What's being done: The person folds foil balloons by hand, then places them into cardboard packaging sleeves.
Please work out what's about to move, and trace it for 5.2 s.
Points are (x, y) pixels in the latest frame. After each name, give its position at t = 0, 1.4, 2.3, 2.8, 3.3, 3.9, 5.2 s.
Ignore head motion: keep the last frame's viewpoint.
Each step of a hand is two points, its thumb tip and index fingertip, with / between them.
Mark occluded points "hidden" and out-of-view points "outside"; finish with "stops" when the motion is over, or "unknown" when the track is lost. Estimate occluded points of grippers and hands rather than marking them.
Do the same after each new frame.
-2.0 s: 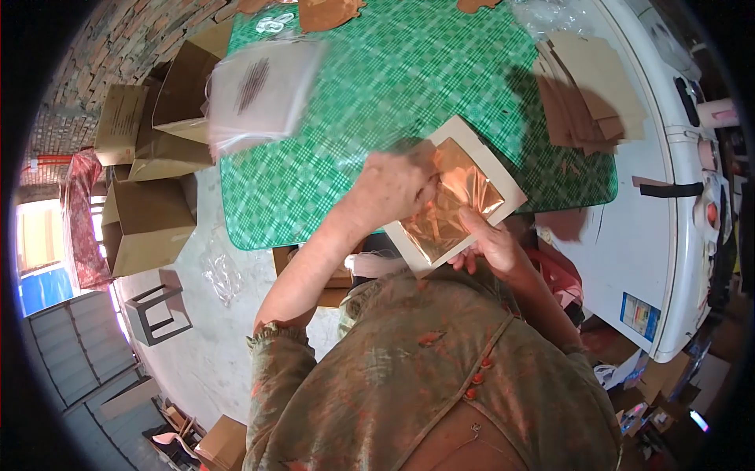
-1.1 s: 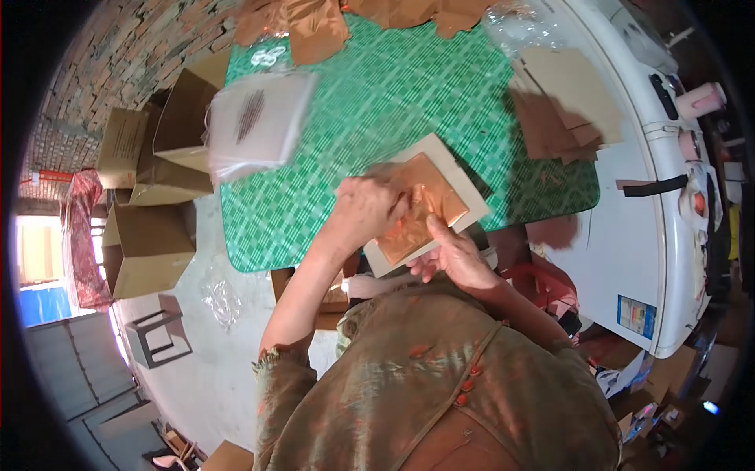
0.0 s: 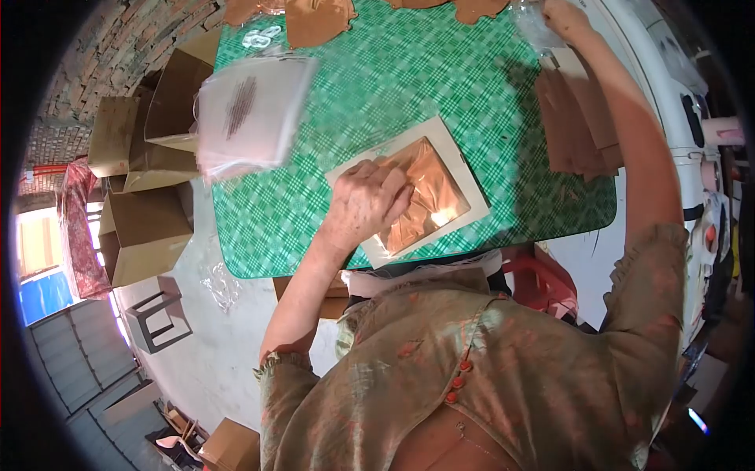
folded copper foil balloon on a cardboard card in a clear sleeve: (410, 194) (419, 220) (419, 243) (416, 252) (422, 255) (419, 254) (419, 243)
left hand: (406, 186)/(396, 185) (416, 212)/(416, 206) (366, 286)/(357, 267) (360, 281)/(374, 282) (371, 277)/(382, 279) (377, 269)/(388, 270) (390, 261)/(406, 247)
right hand: (540, 15)/(532, 8) (459, 208)/(479, 197) (483, 271)/(475, 264) (489, 267)/(475, 257) (485, 261)/(474, 257) (412, 271)/(402, 232) (396, 273)/(379, 235)

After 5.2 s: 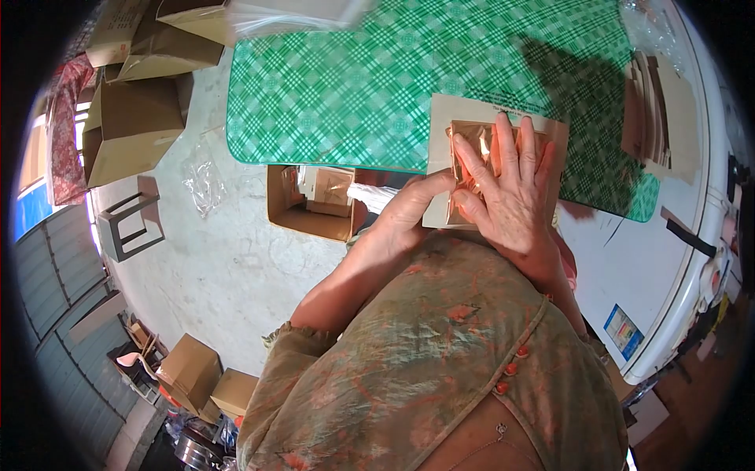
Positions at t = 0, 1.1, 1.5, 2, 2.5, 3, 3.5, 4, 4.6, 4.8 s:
folded copper foil balloon on a cardboard card in a clear sleeve: (494, 166) (495, 168) (496, 165) (503, 124) (502, 114) stops
left hand: (458, 176)/(467, 168) (430, 182)/(434, 173) (440, 204)/(446, 170) (437, 160)/(451, 117) (429, 137)/(461, 102) (433, 137)/(461, 111) (435, 155)/(465, 117) (443, 145)/(465, 110) (458, 114)/(463, 67) (457, 115)/(459, 65)
right hand: (456, 193)/(455, 140) (451, 193)/(453, 137) (456, 182)/(456, 133) (473, 127)/(464, 83) (472, 121)/(463, 74) (468, 124)/(464, 79) (467, 124)/(460, 78) (460, 132)/(463, 79) stops

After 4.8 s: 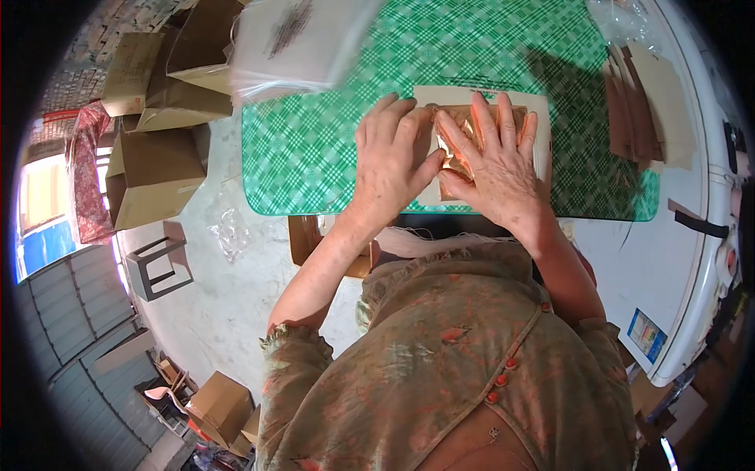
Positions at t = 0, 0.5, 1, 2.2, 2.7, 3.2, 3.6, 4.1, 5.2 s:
right hand: (446, 173)/(443, 117) (443, 171)/(446, 113) (447, 219)/(457, 170) (423, 200)/(447, 131) (419, 200)/(444, 135) (415, 197)/(447, 152) (414, 201)/(448, 160) (428, 228)/(449, 179) (491, 237)/(525, 191)

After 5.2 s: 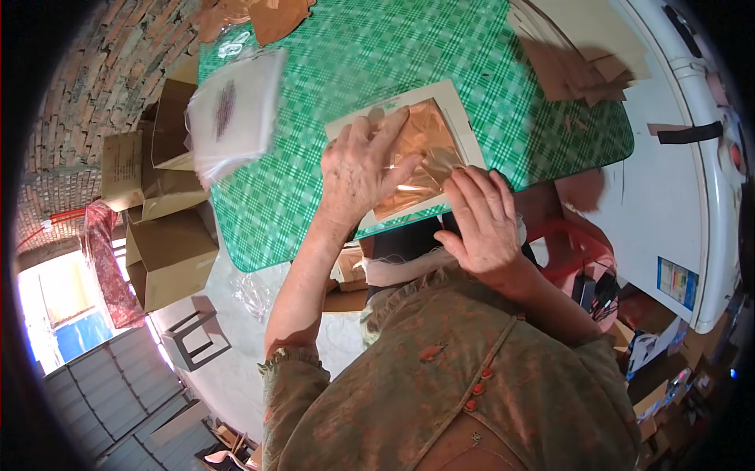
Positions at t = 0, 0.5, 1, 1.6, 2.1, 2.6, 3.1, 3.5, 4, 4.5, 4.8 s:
folded copper foil balloon on a cardboard card in a clear sleeve: (408, 158) (421, 199) (426, 223) (421, 225) (420, 228) (436, 261) (434, 267) (430, 257) (425, 243) (416, 223) (409, 210)
left hand: (419, 158)/(405, 112) (432, 204)/(428, 152) (380, 224)/(369, 191) (369, 253)/(374, 232) (374, 263)/(374, 241) (388, 289)/(387, 255) (385, 287)/(393, 271) (381, 283)/(385, 259) (383, 283)/(386, 265) (381, 270)/(386, 252) (371, 257)/(379, 240)
right hand: (441, 238)/(451, 181) (492, 237)/(498, 213) (493, 225)/(484, 223) (507, 218)/(503, 200) (540, 439)/(496, 435) (498, 248)/(490, 253) (497, 257)/(494, 265) (494, 241)/(499, 252) (488, 234)/(497, 249) (486, 222)/(468, 224) (481, 210)/(475, 225)

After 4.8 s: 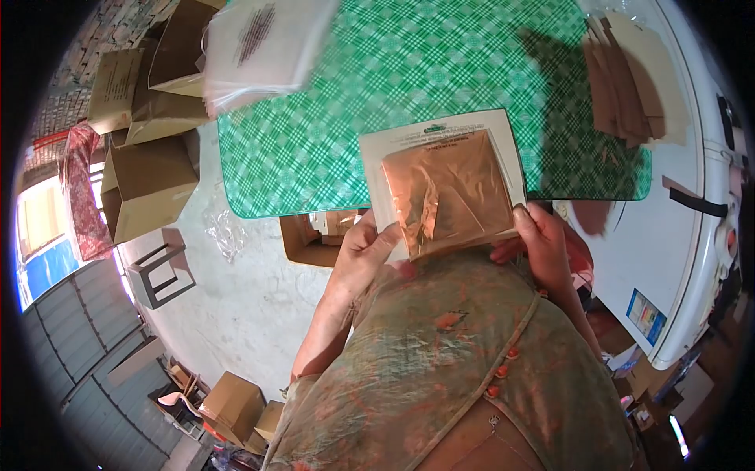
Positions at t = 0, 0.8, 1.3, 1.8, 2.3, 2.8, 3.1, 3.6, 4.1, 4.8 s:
folded copper foil balloon on a cardboard card in a clear sleeve: (446, 190) (449, 179) (451, 172) (446, 161) (450, 155) (445, 158) (445, 159) (442, 172) (457, 188) (451, 156)
left hand: (396, 228)/(405, 211) (401, 218)/(408, 208) (405, 227)/(402, 195) (395, 202)/(401, 196) (401, 197)/(409, 192) (398, 206)/(405, 199) (403, 221)/(407, 207) (399, 241)/(406, 231) (411, 252)/(413, 226) (408, 225)/(412, 222)
right hand: (516, 210)/(504, 221) (523, 204)/(510, 211) (525, 200)/(507, 194) (518, 198)/(508, 189) (450, 217)/(463, 173) (447, 208)/(457, 163) (449, 218)/(457, 174) (517, 236)/(538, 207) (507, 234)/(496, 223) (510, 202)/(500, 196)

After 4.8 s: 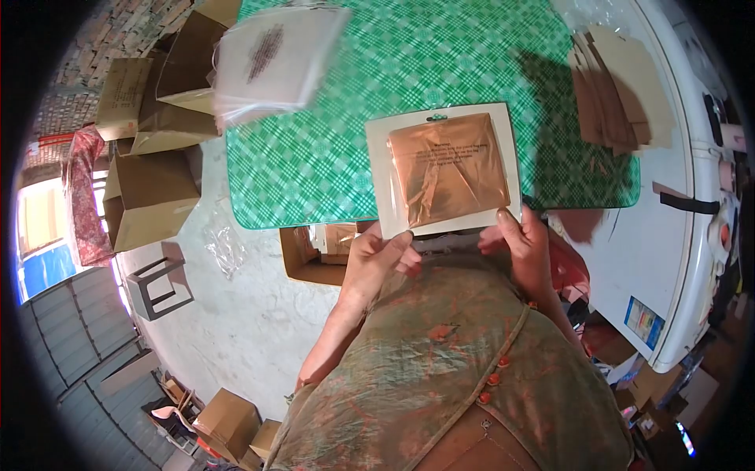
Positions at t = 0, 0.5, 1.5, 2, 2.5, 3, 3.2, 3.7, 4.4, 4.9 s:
folded copper foil balloon on a cardboard card in a clear sleeve: (446, 171) (442, 126) (440, 121) (442, 120) (446, 147) stops
left hand: (406, 236)/(410, 233) (397, 207)/(367, 184) (444, 183)/(462, 149) (443, 176)/(464, 146) (443, 205)/(472, 181) stops
right hand: (502, 212)/(493, 208) (510, 199)/(528, 166) (457, 215)/(451, 193) (460, 218)/(454, 195) (500, 95)/(497, 83) (477, 92)/(480, 90) (477, 95)/(481, 93) (452, 86)/(453, 87) (424, 88)/(428, 85) (391, 93)/(398, 90)

